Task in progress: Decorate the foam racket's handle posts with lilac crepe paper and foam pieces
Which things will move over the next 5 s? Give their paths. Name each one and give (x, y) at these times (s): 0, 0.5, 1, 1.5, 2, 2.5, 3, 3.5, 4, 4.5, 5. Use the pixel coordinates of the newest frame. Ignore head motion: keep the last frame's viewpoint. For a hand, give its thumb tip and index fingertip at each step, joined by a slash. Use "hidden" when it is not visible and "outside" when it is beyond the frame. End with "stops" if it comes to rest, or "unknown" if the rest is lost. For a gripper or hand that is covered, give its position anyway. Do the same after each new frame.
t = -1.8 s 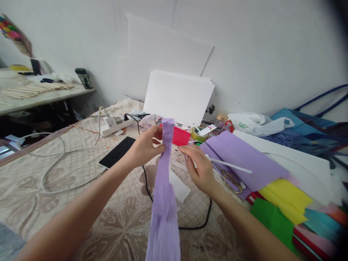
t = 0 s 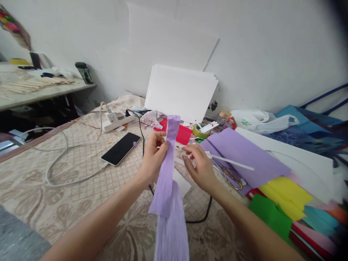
white rectangular foam piece: (181, 183) (191, 165) (178, 132) (186, 134) (174, 140) (172, 141) (182, 137) (177, 141) (182, 133) (180, 132) (179, 133)
right hand: (183, 161)/(179, 152) (194, 176)/(193, 158) (191, 142)/(187, 134) (198, 144)/(198, 136) (190, 147)/(184, 140) (191, 148)/(181, 141) (199, 144)/(195, 137) (194, 146)/(186, 141) (201, 140)/(198, 133) (197, 140)/(192, 133) (196, 141)/(190, 136)

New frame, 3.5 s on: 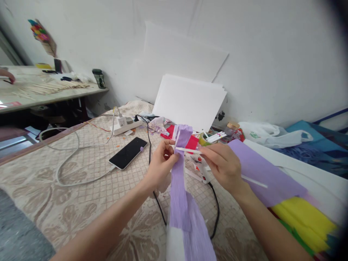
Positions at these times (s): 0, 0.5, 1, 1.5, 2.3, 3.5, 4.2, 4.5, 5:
white rectangular foam piece: (190, 151) (198, 144) (195, 143) (193, 144) (192, 146) (185, 149) (193, 147) (189, 148) (191, 144)
right hand: (204, 156)/(197, 150) (212, 151)/(211, 144) (208, 151)/(204, 144) (206, 152)/(202, 146) (205, 149)/(202, 144) (201, 153)/(195, 148) (207, 152)/(201, 147) (204, 153)/(195, 148) (205, 150)/(200, 143)

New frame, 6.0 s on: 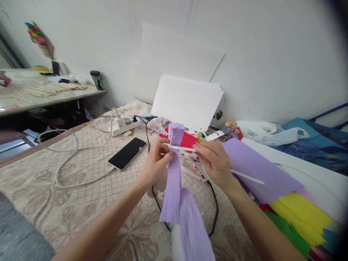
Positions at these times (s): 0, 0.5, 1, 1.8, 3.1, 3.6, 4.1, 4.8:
white foam racket with lilac crepe trim: (175, 196) (162, 194) (165, 194) (163, 195) (179, 201) (189, 203) (188, 204) (183, 211)
white rectangular foam piece: (183, 149) (197, 157) (196, 153) (203, 151) (193, 157) (193, 156) (193, 155) (197, 160)
left hand: (174, 153)/(171, 145) (170, 149)/(168, 143) (180, 148)/(177, 143) (176, 148)/(176, 143) (180, 151)/(176, 139) (180, 160)/(183, 144) (180, 160)/(181, 145) (180, 155)/(182, 147)
right hand: (200, 153)/(193, 149) (200, 160)/(197, 158) (201, 156)/(200, 155) (206, 155)/(205, 153) (194, 159)/(191, 156) unknown

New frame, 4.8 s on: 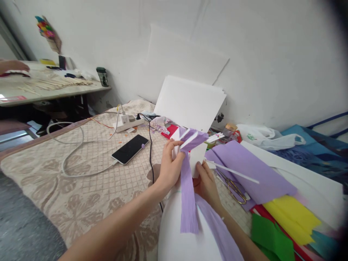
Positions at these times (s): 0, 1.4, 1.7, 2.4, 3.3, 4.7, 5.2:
white rectangular foam piece: (197, 158) (197, 159) (197, 160) (194, 162) (187, 156) (197, 150) (206, 150)
right hand: (196, 162)/(194, 157) (196, 163)/(194, 159) (197, 163)/(194, 158) (209, 169)/(203, 164) (203, 164)/(194, 156) (213, 158)/(207, 150) (214, 157)/(213, 152)

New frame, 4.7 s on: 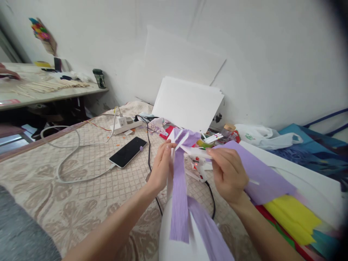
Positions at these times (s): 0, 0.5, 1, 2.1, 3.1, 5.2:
white foam racket with lilac crepe trim: (179, 204) (178, 205) (178, 205) (178, 206) (180, 207) (155, 209)
white rectangular foam piece: (196, 152) (206, 152) (200, 150) (202, 155) (206, 167) (224, 194)
left hand: (168, 145)/(178, 148) (179, 151)/(179, 149) (179, 152)/(179, 150) (178, 153)/(178, 150) (179, 154)/(180, 150) (181, 172)/(173, 140)
right hand: (213, 160)/(206, 152) (214, 160)/(212, 154) (209, 158)/(208, 151) (210, 163)/(208, 155) (212, 175)/(211, 169) (226, 199)/(216, 197)

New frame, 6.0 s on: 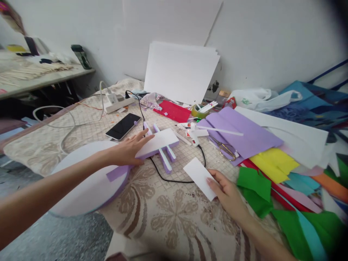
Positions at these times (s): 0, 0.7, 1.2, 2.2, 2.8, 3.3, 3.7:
white rectangular foam piece: (201, 178) (171, 185) (155, 204) (143, 181) (148, 179) stops
white hot glue gun: (192, 132) (192, 132) (190, 129) (196, 161) (186, 159) (186, 161) (184, 167)
left hand: (141, 159)/(154, 136) (169, 175)/(165, 171) (157, 189)/(155, 192) (142, 171)/(150, 169) (147, 170)/(154, 169) stops
right hand: (207, 178)/(203, 175) (185, 186)/(179, 188) (188, 135)/(190, 134) (192, 171)/(189, 168) (184, 168)/(179, 164) (183, 170)/(181, 170) (181, 172)/(188, 177)

